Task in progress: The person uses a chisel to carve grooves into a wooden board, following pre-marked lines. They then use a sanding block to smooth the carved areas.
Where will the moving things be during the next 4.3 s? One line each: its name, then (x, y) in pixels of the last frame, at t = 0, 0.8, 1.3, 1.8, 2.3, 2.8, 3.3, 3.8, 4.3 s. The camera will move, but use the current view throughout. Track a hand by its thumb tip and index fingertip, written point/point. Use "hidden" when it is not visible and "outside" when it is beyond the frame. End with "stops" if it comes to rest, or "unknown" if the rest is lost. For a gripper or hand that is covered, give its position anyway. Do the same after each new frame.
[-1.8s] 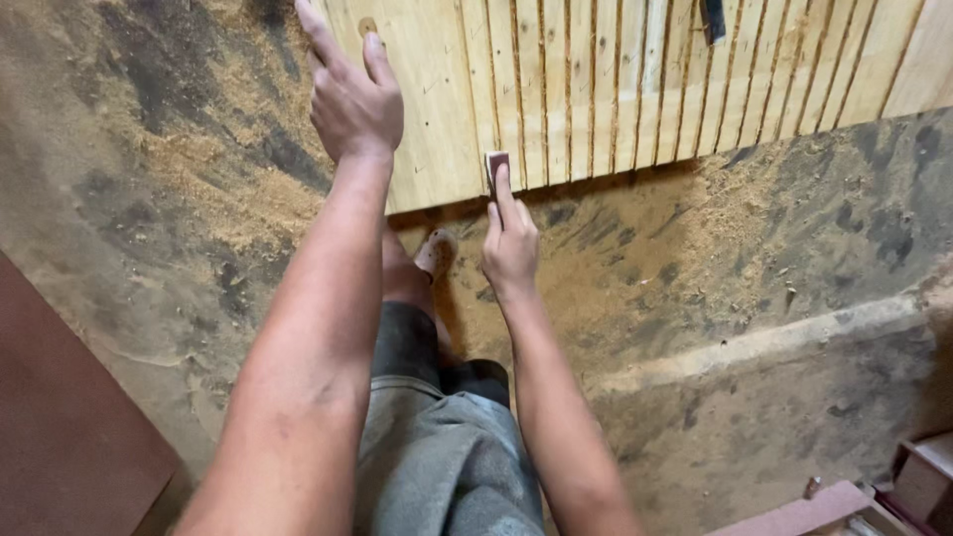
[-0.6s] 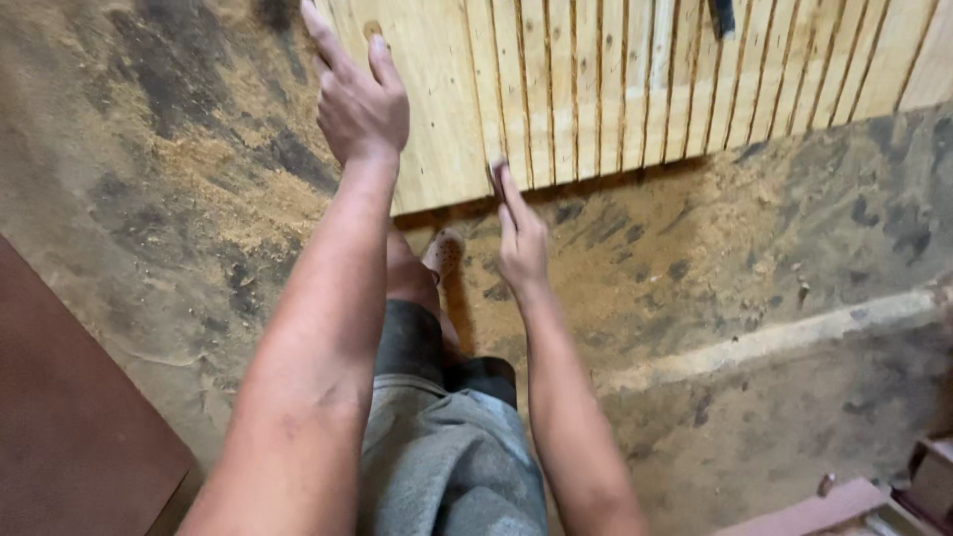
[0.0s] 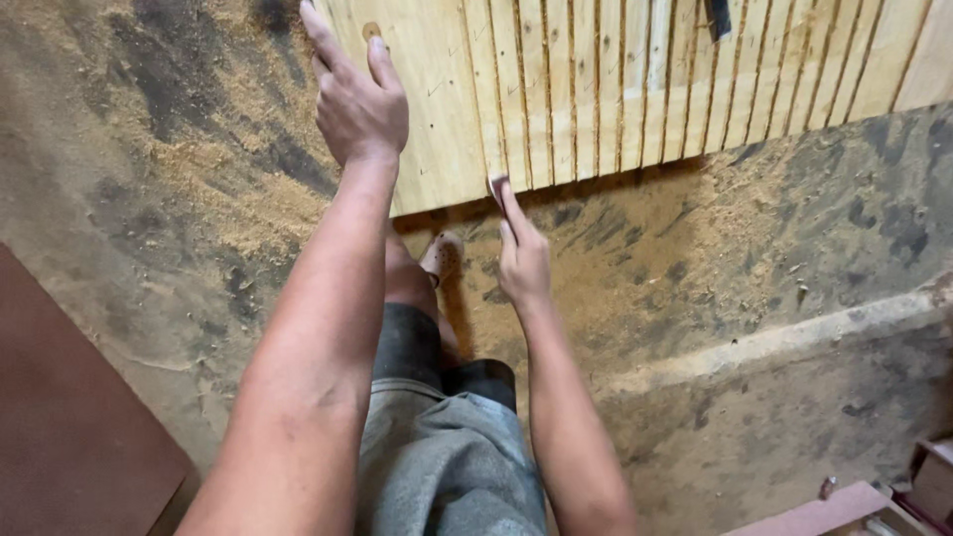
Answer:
maroon sandpaper sanding block: (497, 191) outside outside outside outside hidden hidden hidden hidden
red-handled chisel: (718, 16) outside outside (612, 14) (605, 82) (556, 227) (531, 238) (529, 228) (529, 223)
left hand: (369, 43)/(293, 4) (371, 26)/outside (366, 19)/outside (375, 15)/outside (380, 32)/(331, 18) (367, 36)/(368, 60) (447, 104)/(424, 55) (508, 203)/(510, 170) (508, 198)/(512, 164)
right hand: (505, 214)/(501, 179) outside outside (600, 30)/(595, 8) (599, 86)/(596, 77) (602, 243)/(573, 224) (528, 267)/(540, 231) (527, 259)/(536, 226) (521, 255)/(533, 222)

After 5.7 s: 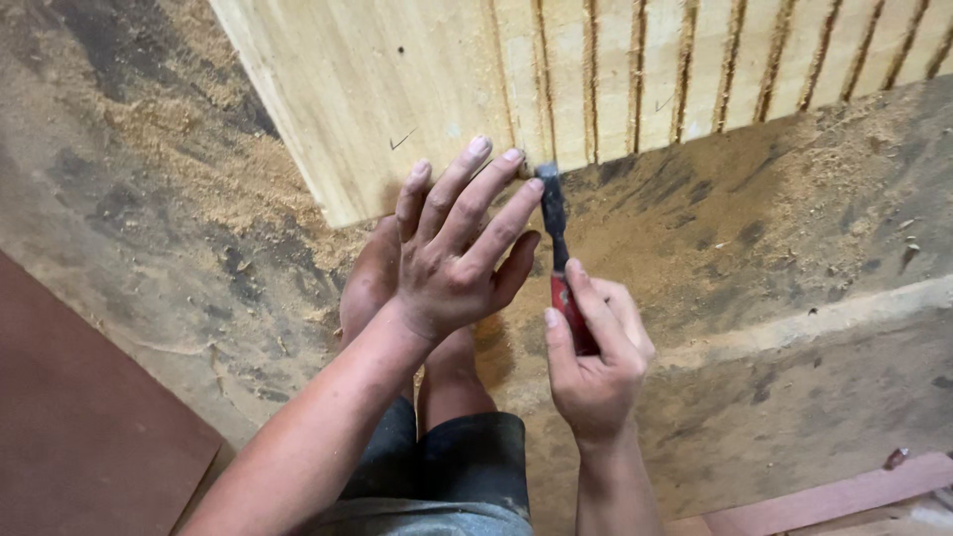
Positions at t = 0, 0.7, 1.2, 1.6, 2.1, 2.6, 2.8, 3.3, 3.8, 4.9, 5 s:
red-handled chisel: (561, 274) (555, 267) (551, 240) (551, 237) (546, 236) (544, 199) (543, 217) (547, 207) (547, 214) (545, 189) (543, 163)
left hand: (530, 225)/(536, 180) (529, 222)/(532, 176) (526, 220)/(528, 169) (527, 221)/(529, 173) (523, 219)/(526, 169) (524, 213)/(525, 164) (524, 213)/(525, 170) (525, 211)/(528, 150) (532, 207)/(531, 143) stops
right hand: (554, 304)/(573, 259) (550, 295)/(568, 247) (546, 285)/(566, 236) (545, 278)/(564, 229) (542, 267)/(561, 217) (538, 248)/(558, 197) (537, 252)/(559, 201) (539, 253)/(560, 205) (540, 243)/(563, 195) (539, 222)/(563, 168) (539, 215)/(561, 162)

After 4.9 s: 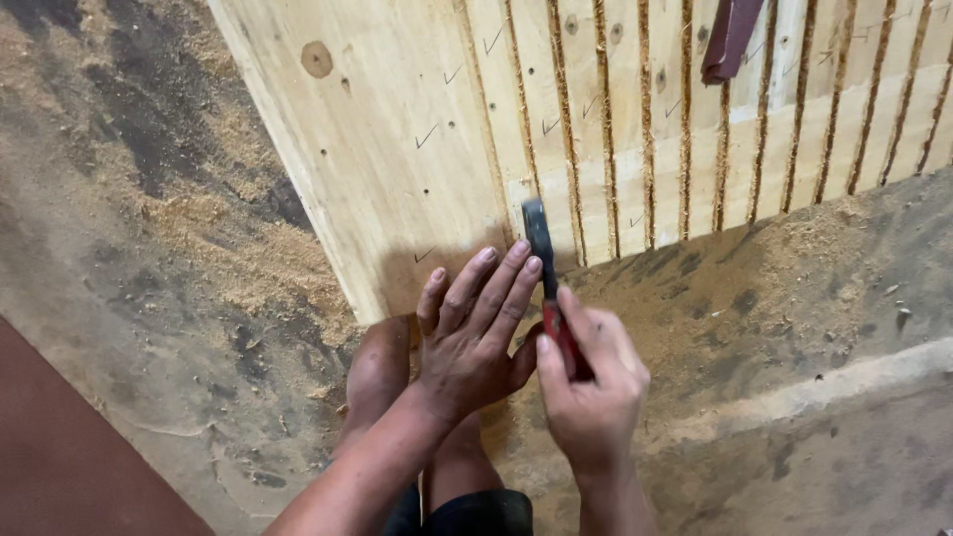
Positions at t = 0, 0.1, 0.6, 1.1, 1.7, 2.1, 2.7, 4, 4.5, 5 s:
red-handled chisel: (551, 301) (548, 278) (574, 313) (572, 352) (564, 334) (567, 325) (575, 346) (569, 336) (565, 318) (562, 314)
left hand: (539, 314)/(533, 258) (536, 313)/(532, 258) (536, 315)/(535, 262) (542, 319)/(557, 282) (543, 317)/(553, 272) (540, 315)/(553, 270) (546, 318)/(562, 280) (544, 315)/(556, 271) (547, 314)/(549, 261) (548, 309)/(549, 259)
right hand: (547, 330)/(566, 283) (547, 324)/(564, 277) (568, 341)/(592, 297) (561, 385)/(584, 343) (558, 366)/(578, 323) (562, 362)/(582, 318) (569, 377)/(590, 333) (563, 362)/(584, 316) (559, 354)/(580, 306) (558, 340)/(579, 296)

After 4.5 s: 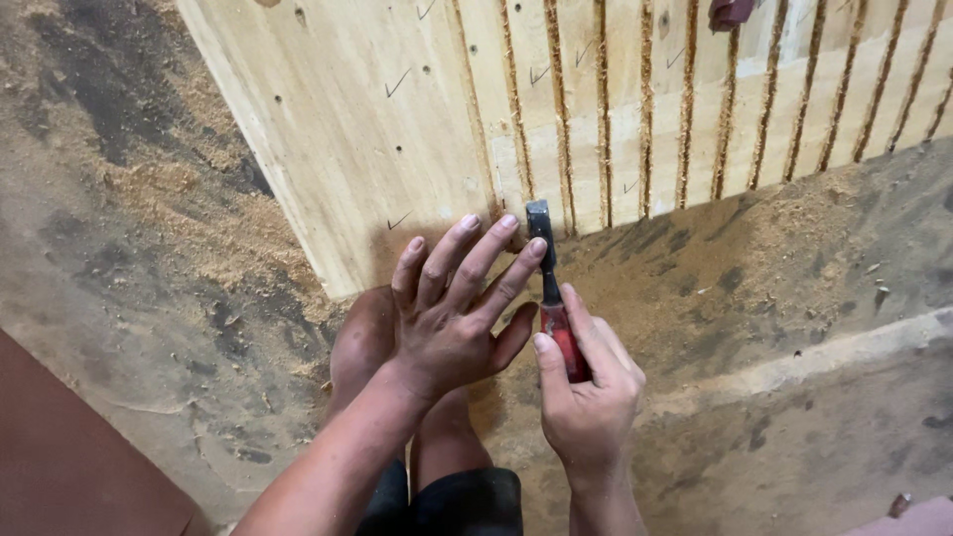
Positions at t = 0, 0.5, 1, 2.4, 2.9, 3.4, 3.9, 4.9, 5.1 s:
red-handled chisel: (552, 301) (549, 297) (551, 285) (552, 260) (548, 266) (552, 253) (548, 235) (554, 307) (561, 314)
right hand: (545, 337)/(568, 288) (544, 324)/(568, 279) (543, 318)/(566, 271) (544, 300)/(572, 250) (540, 293)/(567, 242) (541, 290)/(570, 237) (537, 275)/(565, 223) (544, 329)/(570, 285) (549, 348)/(577, 303)

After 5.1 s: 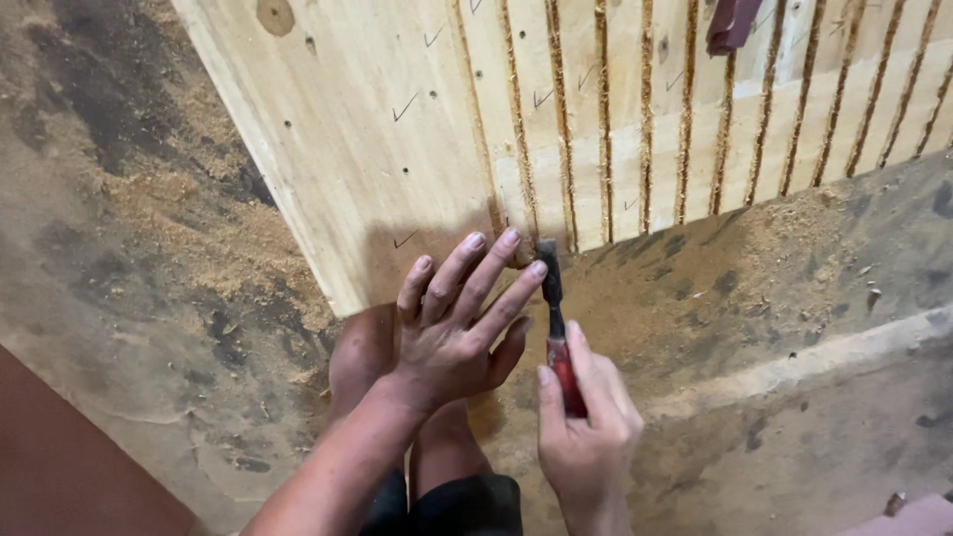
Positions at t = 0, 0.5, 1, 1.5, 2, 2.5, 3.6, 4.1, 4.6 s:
red-handled chisel: (557, 337) (554, 347) (543, 323) (541, 290) (541, 299) (619, 294) (621, 331) (628, 319) (629, 306)
left hand: (521, 309)/(537, 263) (529, 312)/(542, 267) (526, 309)/(532, 255) (517, 306)/(526, 252) (517, 309)/(527, 252) (511, 307)/(534, 256) (520, 308)/(535, 272) (527, 300)/(529, 270) (534, 244)/(544, 243)
right hand: (547, 371)/(572, 325) (551, 383)/(572, 339) (534, 353)/(557, 309) (533, 336)/(556, 290) (536, 324)/(559, 274) (603, 343)/(639, 293) (643, 394)/(661, 338) (672, 405)/(673, 350) (670, 399)/(671, 348)

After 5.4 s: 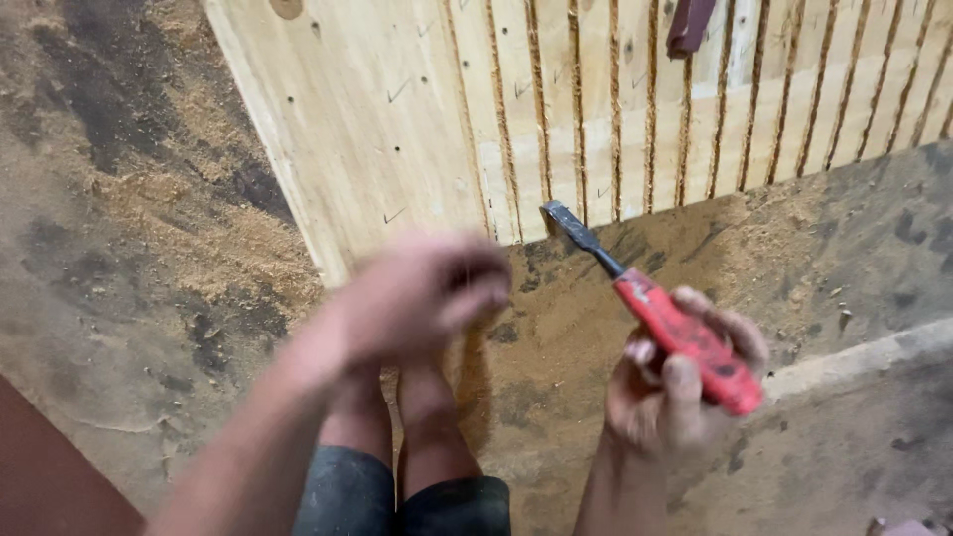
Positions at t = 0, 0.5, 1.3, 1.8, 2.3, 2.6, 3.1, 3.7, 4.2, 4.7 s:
red-handled chisel: (640, 295) (751, 199) outside outside outside outside outside outside outside outside
right hand: (677, 359)/(718, 325) (791, 203)/(713, 158) outside unknown

